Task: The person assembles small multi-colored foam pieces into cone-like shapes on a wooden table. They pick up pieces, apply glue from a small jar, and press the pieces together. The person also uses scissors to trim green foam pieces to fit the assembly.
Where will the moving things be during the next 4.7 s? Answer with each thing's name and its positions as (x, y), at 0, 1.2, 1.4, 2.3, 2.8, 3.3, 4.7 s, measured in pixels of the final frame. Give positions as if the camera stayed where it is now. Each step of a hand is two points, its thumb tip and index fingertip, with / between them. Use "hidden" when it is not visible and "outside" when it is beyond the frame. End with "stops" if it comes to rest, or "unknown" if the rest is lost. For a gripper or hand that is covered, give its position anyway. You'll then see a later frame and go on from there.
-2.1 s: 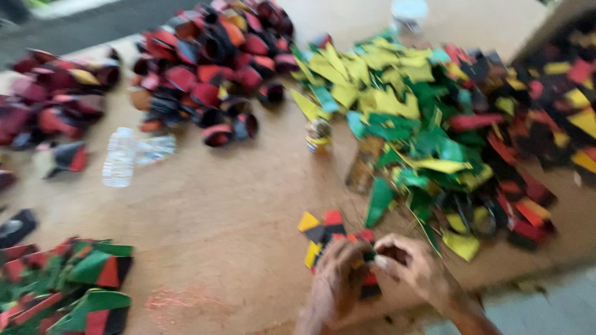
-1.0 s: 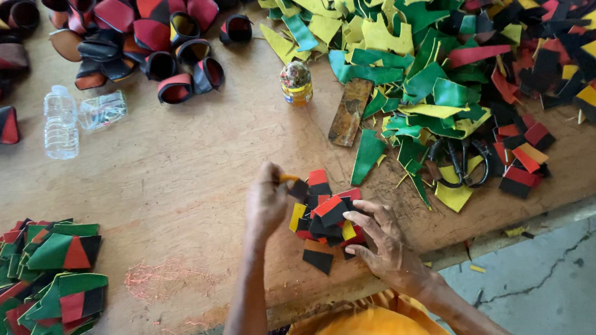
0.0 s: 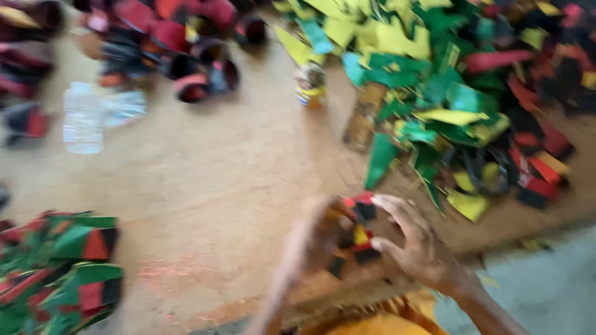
bunch of red, black and yellow foam pieces: (359, 228) (346, 228) (344, 229) (319, 208) (296, 207) (308, 208) (331, 231)
orange and black foam piece: (336, 265) (336, 265) (336, 265) (336, 265) (336, 265) (341, 240) hidden
left hand: (347, 227)/(345, 214) (351, 244)/(335, 205) (351, 243)/(339, 210) (329, 217)/(316, 189) (302, 211)/(287, 193) (321, 221)/(307, 195) (335, 254)/(314, 203)
right hand: (373, 243)/(376, 199) (354, 266)/(351, 203) (355, 259)/(350, 202) (354, 237)/(360, 195) (334, 271)/(334, 238) (346, 245)/(345, 230) (335, 245)/(330, 200)

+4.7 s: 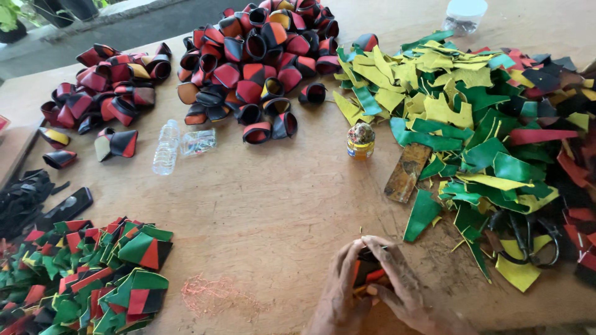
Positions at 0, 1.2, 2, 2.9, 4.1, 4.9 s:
bunch of red, black and yellow foam pieces: (369, 272) (373, 279) (375, 279) (383, 287) (377, 278) (367, 282)
red and black foam piece: hidden hidden hidden (400, 242) hidden (399, 267)
left hand: (370, 297)/(354, 242) (375, 301)/(366, 248) (387, 304)/(368, 252) (385, 306)/(377, 265) (391, 293)/(371, 251) (381, 299)/(358, 261)
right hand: (371, 287)/(370, 240) (372, 288)/(376, 241) (371, 284)/(375, 240) (413, 241)/(407, 235) (378, 277)/(380, 244) (405, 268)/(396, 250)

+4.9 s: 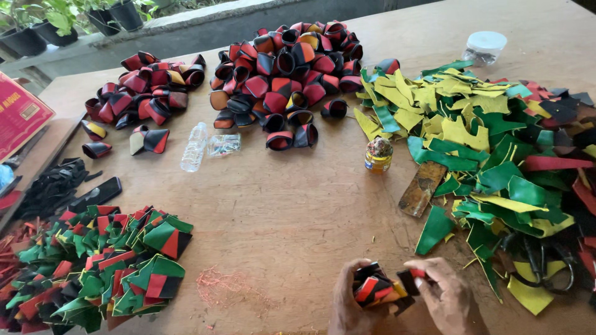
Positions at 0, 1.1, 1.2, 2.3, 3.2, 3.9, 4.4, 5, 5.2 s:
bunch of red, black and yellow foam pieces: (378, 288) (383, 289) (383, 283) (389, 273) (390, 275) (390, 276) (390, 281) (390, 287) (389, 288)
left hand: (391, 307)/(370, 267) (388, 290)/(378, 257) (386, 284)/(379, 258) (385, 269)/(386, 262) (384, 273)/(385, 260) (386, 274)/(385, 260) (388, 276)/(387, 262) (385, 286)/(387, 262) (386, 285)/(388, 261)
right hand: (416, 280)/(409, 261) (382, 285)/(387, 251) (384, 284)/(389, 249) (395, 251)/(380, 244) (387, 278)/(390, 256) stops

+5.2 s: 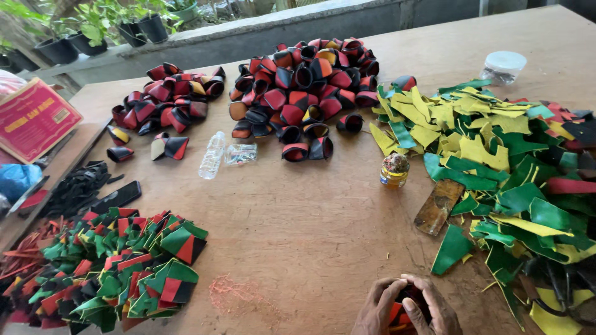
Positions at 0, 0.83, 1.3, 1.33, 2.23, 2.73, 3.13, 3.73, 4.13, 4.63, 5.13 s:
bunch of red, black and yellow foam pieces: (405, 310) (404, 305) (401, 296) (401, 295) (401, 287) (408, 285) (412, 287) (408, 282) (406, 276) (402, 267) (398, 269)
left hand: (402, 306)/(404, 282) (402, 306)/(402, 281) (414, 320)/(397, 267) (414, 320)/(397, 266) (413, 320)/(390, 260) (413, 316)/(406, 280) (421, 316)/(413, 281) (423, 314)/(423, 288) (425, 320)/(428, 284) (421, 321)/(421, 282) (415, 312)/(417, 282)
right hand: (407, 299)/(407, 276) (406, 297)/(408, 275) (411, 298)/(410, 266) (410, 298)/(410, 266) (416, 301)/(418, 269) (429, 308)/(427, 280) (436, 311)/(432, 285) (433, 311)/(429, 292) (430, 309)/(431, 291) (420, 294)/(426, 284) (418, 288)/(422, 282)

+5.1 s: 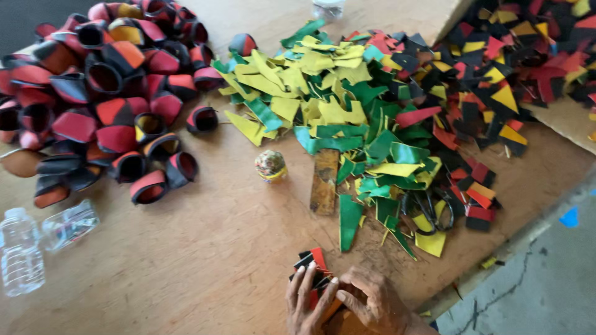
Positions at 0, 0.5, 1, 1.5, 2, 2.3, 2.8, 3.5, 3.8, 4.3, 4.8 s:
bunch of red, black and yellow foam pieces: (315, 276) (324, 286) (326, 292) (327, 292) (335, 298) (342, 297) (339, 295) (331, 302) (327, 299) stops
left hand: (345, 306)/(336, 279) (359, 317)/(339, 284) (368, 334)/(345, 297) outside/(303, 271) (362, 325)/(331, 276) (358, 321)/(335, 274) (369, 325)/(334, 278) (361, 323)/(338, 283) (359, 319)/(334, 280) (355, 319)/(336, 284) (361, 326)/(327, 286)
right hand: (339, 292)/(341, 281) (355, 299)/(357, 293) (362, 309)/(371, 310) (363, 322)/(365, 278) (350, 321)/(346, 278) (350, 316)/(345, 276) (362, 312)/(353, 279) (365, 321)/(354, 290) (364, 317)/(354, 286) (368, 320)/(354, 291) (367, 327)/(360, 290)

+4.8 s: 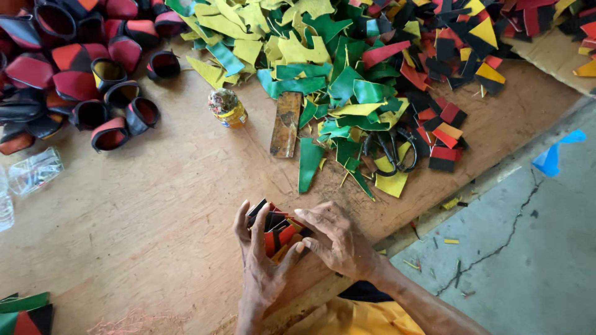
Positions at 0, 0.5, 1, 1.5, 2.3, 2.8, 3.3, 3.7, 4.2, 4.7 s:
green tapered foam piece: (309, 163) (309, 163) (309, 163) (309, 163) (309, 163) (309, 163) (309, 163) (302, 166) (304, 177) (305, 201)
left hand: (300, 244)/(267, 206) (301, 244)/(274, 207) (267, 233)/(241, 207) (305, 249)/(258, 201) (301, 250)/(262, 197) (302, 253)/(260, 201) (289, 242)/(259, 209) (295, 252)/(281, 219) (291, 258)/(281, 239) (289, 252)/(286, 241)
right hand: (304, 243)/(298, 211) (305, 239)/(302, 210) (343, 199)/(341, 175) (330, 197)/(331, 174) (331, 223)/(327, 208) (325, 218)/(320, 205) (304, 170)/(315, 145) (297, 182)/(311, 138) (303, 195)/(307, 154) (303, 204)/(305, 176)

